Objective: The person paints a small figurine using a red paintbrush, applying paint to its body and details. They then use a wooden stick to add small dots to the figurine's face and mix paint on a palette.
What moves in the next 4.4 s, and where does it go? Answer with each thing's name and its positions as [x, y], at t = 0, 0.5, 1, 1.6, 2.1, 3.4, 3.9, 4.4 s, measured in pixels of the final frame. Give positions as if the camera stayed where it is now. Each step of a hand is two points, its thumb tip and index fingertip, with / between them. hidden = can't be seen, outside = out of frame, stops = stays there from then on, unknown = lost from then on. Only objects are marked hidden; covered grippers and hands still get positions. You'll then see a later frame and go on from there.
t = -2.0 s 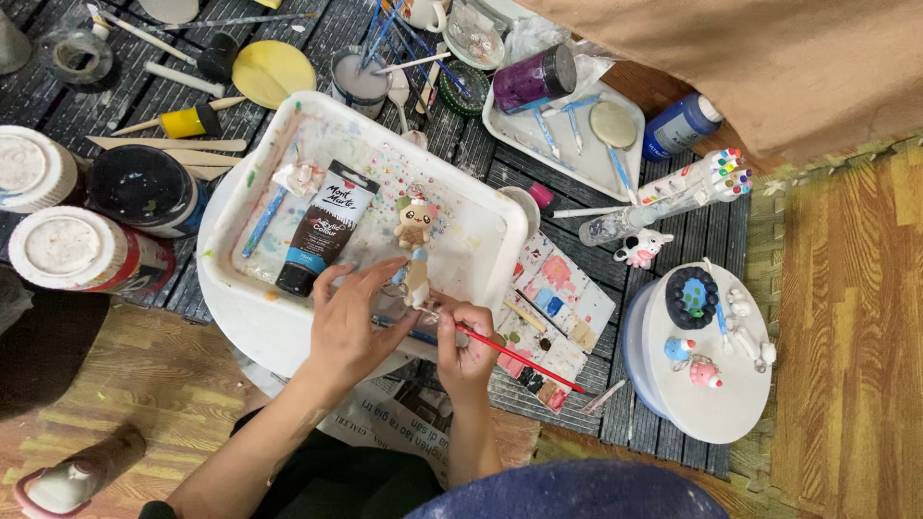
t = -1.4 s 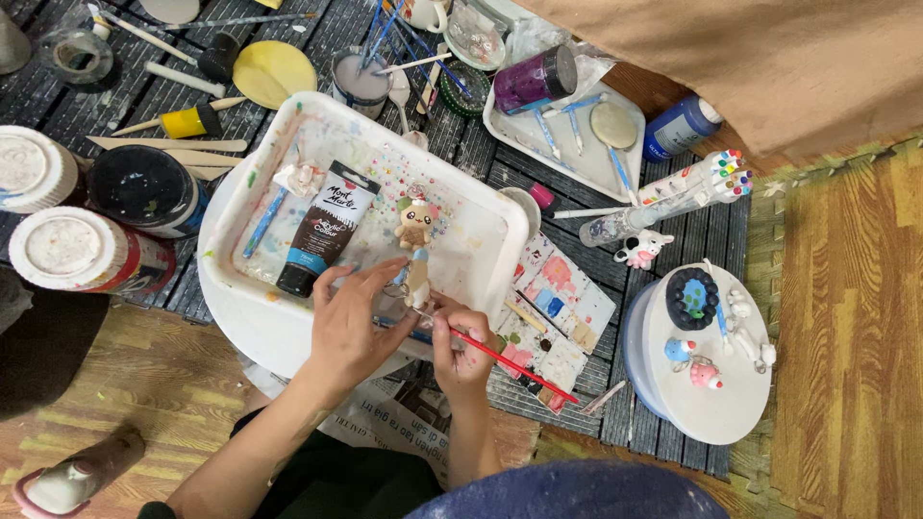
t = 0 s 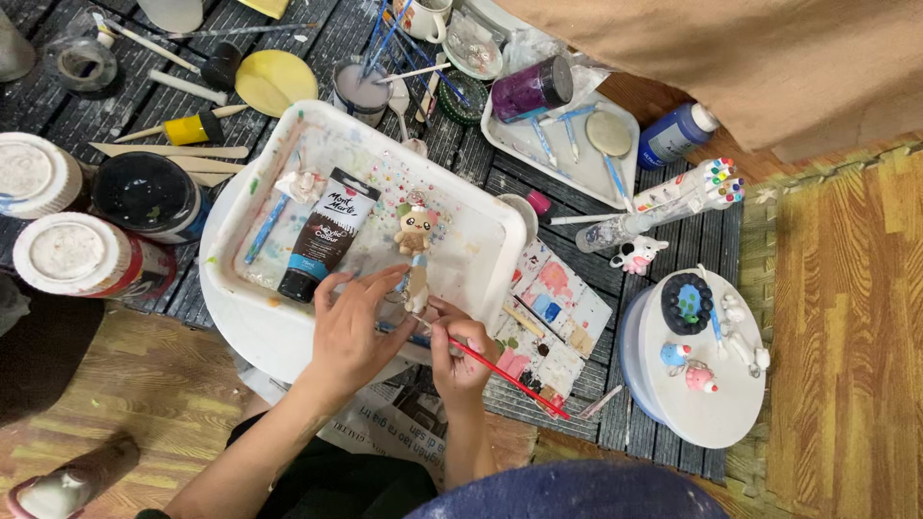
red paintbrush: [499, 372] [501, 372] [500, 372] [507, 372] [518, 355] [520, 371] [532, 362] [524, 360]
right hand: [438, 321]/[446, 328] [437, 320]/[446, 329] [437, 318]/[447, 328] [447, 321]/[454, 329] [456, 331]/[466, 328] [459, 327]/[467, 330] [482, 332]/[483, 330] [475, 323]/[483, 324]

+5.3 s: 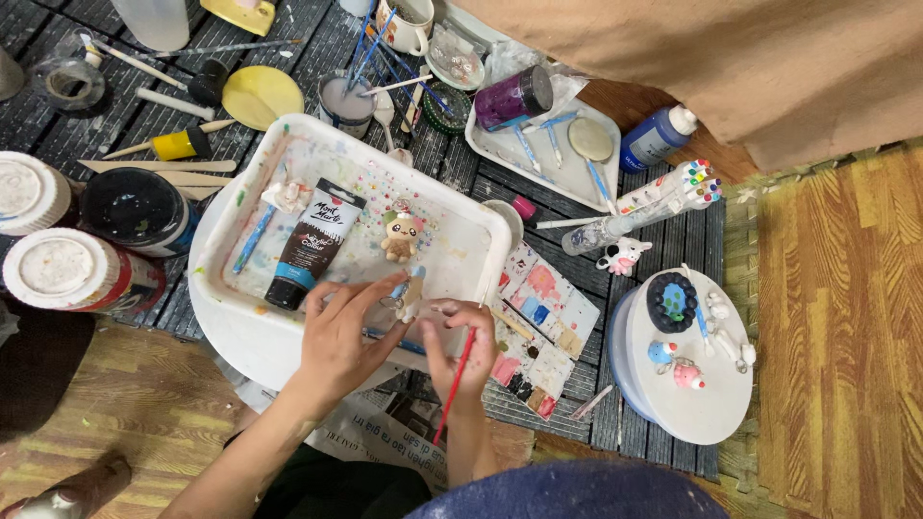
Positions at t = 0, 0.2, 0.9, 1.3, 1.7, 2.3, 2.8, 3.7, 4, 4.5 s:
red paintbrush: [460, 368] [436, 357] [515, 338] [519, 310] [511, 303] [486, 310] [486, 306] [478, 302] [489, 302] [490, 290]
small figurine with blue cap: [410, 294] [409, 293] [418, 313] [414, 280] [421, 293] [419, 283] [413, 280] [404, 282] [391, 282] [404, 278]
large paint-stained white tray: [352, 244] [352, 244] [348, 265] [353, 287] [353, 297] stops
left hand: [403, 319]/[389, 278] [397, 319]/[389, 289] [393, 341]/[396, 317] [377, 298]/[381, 272] [414, 285]/[425, 269] [410, 269]/[404, 268] [402, 267]/[405, 265] [388, 266]/[389, 265] [364, 262]/[373, 252] [388, 288]/[392, 265]
right hand: [426, 321]/[450, 320] [396, 312]/[429, 315] [457, 296]/[497, 297] [458, 278]/[496, 270] [451, 268]/[487, 261] [442, 265]/[479, 269] [438, 264]/[474, 267] [422, 259]/[467, 258] [430, 262]/[471, 259] [430, 259]/[468, 248]

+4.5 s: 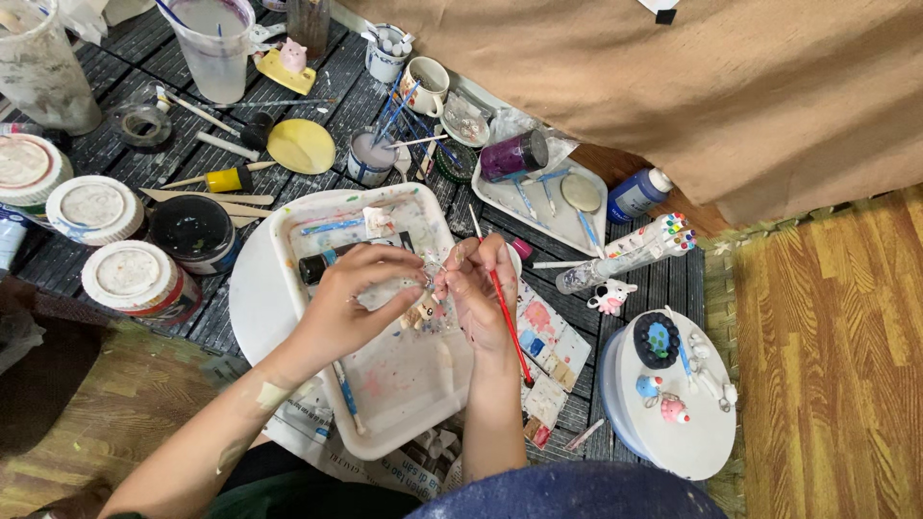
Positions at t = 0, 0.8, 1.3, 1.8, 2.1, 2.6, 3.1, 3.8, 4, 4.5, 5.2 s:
red paintbrush: [502, 303] [498, 302] [479, 304] [577, 347] [607, 364] [564, 363] [551, 360] [531, 359] [536, 366] [546, 367] [548, 373]
small figurine with blue cap: [428, 288] [428, 289] [420, 284] [501, 316] [520, 338] [491, 347] [473, 355] [461, 345] [466, 350] [489, 357] [483, 351]
left hand: [415, 296]/[420, 276] [421, 299]/[423, 280] [413, 297]/[407, 285] [406, 328]/[416, 307] [413, 346]/[425, 324] [459, 374]/[509, 314] [454, 388]/[483, 334] [460, 371]/[466, 308] [459, 379]/[471, 320] [468, 371]/[472, 322] [470, 381]/[475, 343]
right hand: [451, 273]/[483, 267] [444, 270]/[479, 267] [432, 265]/[469, 267] [528, 300]/[568, 306] [553, 323]/[595, 326] [511, 339]/[547, 338] [495, 343]/[534, 337] [476, 333]/[516, 333] [481, 345]/[520, 342] [495, 341]/[531, 341] [497, 346]/[534, 348]

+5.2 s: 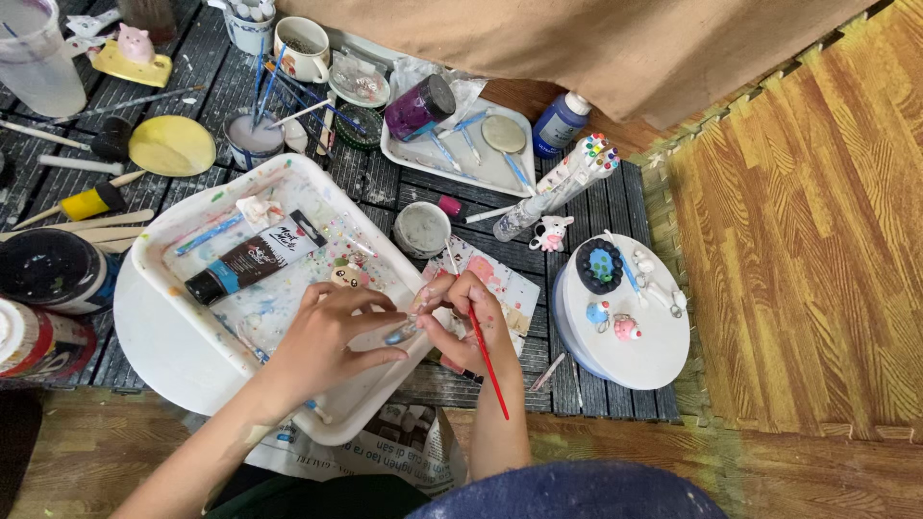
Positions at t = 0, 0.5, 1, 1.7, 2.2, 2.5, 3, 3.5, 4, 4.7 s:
red paintbrush: [480, 334] [478, 334] [513, 338] [524, 342] [518, 342] [480, 323] [397, 297] [428, 293] [444, 293] [434, 264]
small figurine with blue cap: [401, 332] [403, 332] [421, 316] [435, 319] [417, 332] stops
small figurine with pink and green ears: [346, 275] [346, 275] [346, 275] [346, 275] [346, 275] [346, 275] [338, 295] [345, 314] [375, 294] [369, 260]
large paint-stained white tray: [286, 293] [286, 293] [286, 293] [286, 293] [286, 293] [286, 293] [288, 311] [291, 317] [291, 302] [280, 277]
left hand: [401, 363]/[399, 323] [402, 362]/[392, 325] [417, 340]/[428, 295] [432, 344]/[437, 297] [381, 324]/[376, 269] [348, 321]/[319, 271] [337, 323]/[311, 269] [344, 353]/[341, 284] [357, 339]/[310, 254] [348, 306]/[325, 247]
right hand: [424, 320]/[460, 313] [425, 320]/[458, 312] [465, 307]/[495, 308] [482, 308]/[510, 311] [479, 312]/[505, 313] [444, 292]/[448, 281] [367, 267]/[380, 264] [383, 273]/[409, 272] [400, 262]/[426, 262] [389, 230]/[419, 232]

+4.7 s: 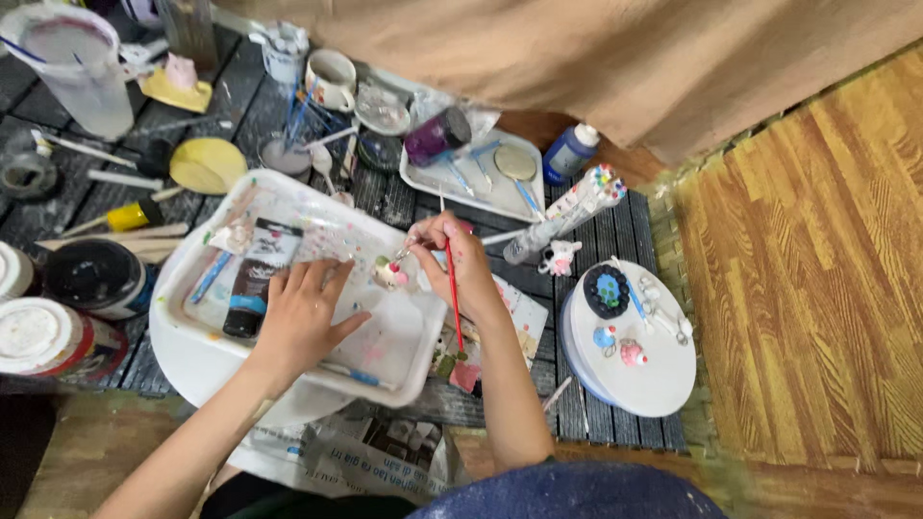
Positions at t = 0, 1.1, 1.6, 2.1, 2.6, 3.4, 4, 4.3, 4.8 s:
red paintbrush: [451, 277] [476, 269] [482, 271] [506, 266] [468, 224] [314, 119] [304, 170] stops
small figurine with pink and green ears: [391, 271] [403, 277] [407, 281] [400, 259] stops
large paint-stained white tray: [307, 285] [309, 303] [309, 303] [309, 303] [318, 320] [305, 299] [317, 293] [309, 279] [290, 287]
left hand: [367, 316]/[348, 259] [401, 301]/[404, 250] [386, 294]/[396, 259] [351, 327]/[360, 291] [278, 369]/[274, 353] [233, 364]/[224, 340] [241, 373]/[236, 346] [241, 382]/[241, 362] [317, 386]/[343, 357]
right hand: [409, 244]/[439, 246] [433, 245]/[460, 242] [447, 242]/[471, 245] [491, 226]/[501, 225] [459, 201]/[451, 217] [303, 114]/[308, 119] [355, 176]/[351, 125] [458, 261]/[470, 254] [451, 340]/[454, 332]

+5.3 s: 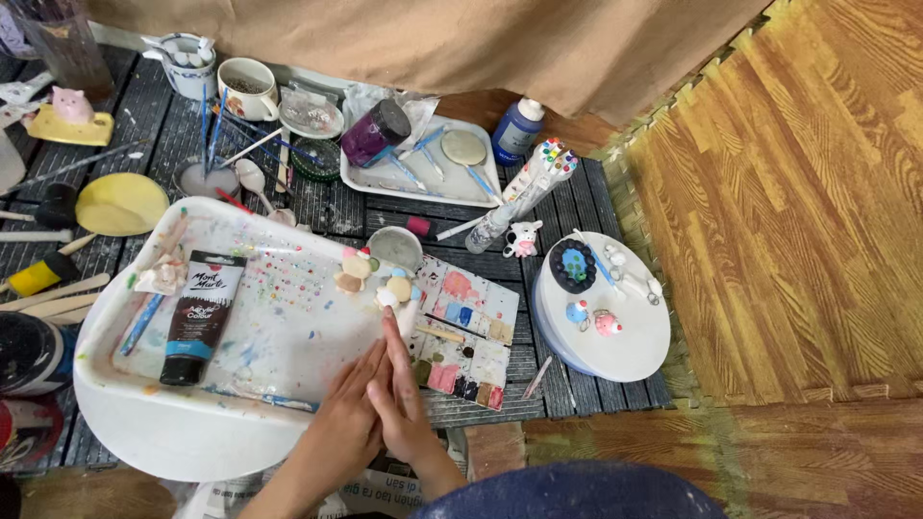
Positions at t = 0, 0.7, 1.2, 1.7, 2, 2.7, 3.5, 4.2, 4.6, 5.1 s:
large paint-stained white tray: [252, 311] [252, 311] [252, 311] [252, 311] [252, 311] [252, 311] [252, 311] [269, 298] [250, 300] [258, 301]
left hand: [388, 410]/[394, 359] [364, 371]/[372, 330] [312, 346]/[289, 281] [451, 384]/[450, 315] [457, 381]/[439, 309] [485, 410]/[460, 327] [444, 438]/[430, 353] [177, 329]/[141, 293] [248, 271]/[178, 230] [205, 224]/[204, 218]
right hand: [369, 381]/[384, 319] [357, 392]/[381, 326] [362, 448]/[344, 382] [446, 380]/[447, 316] [441, 383]/[422, 334] [442, 397]/[421, 391] [379, 418]/[359, 371] [363, 337]/[360, 331] [339, 337]/[340, 329] [338, 335]/[341, 326]

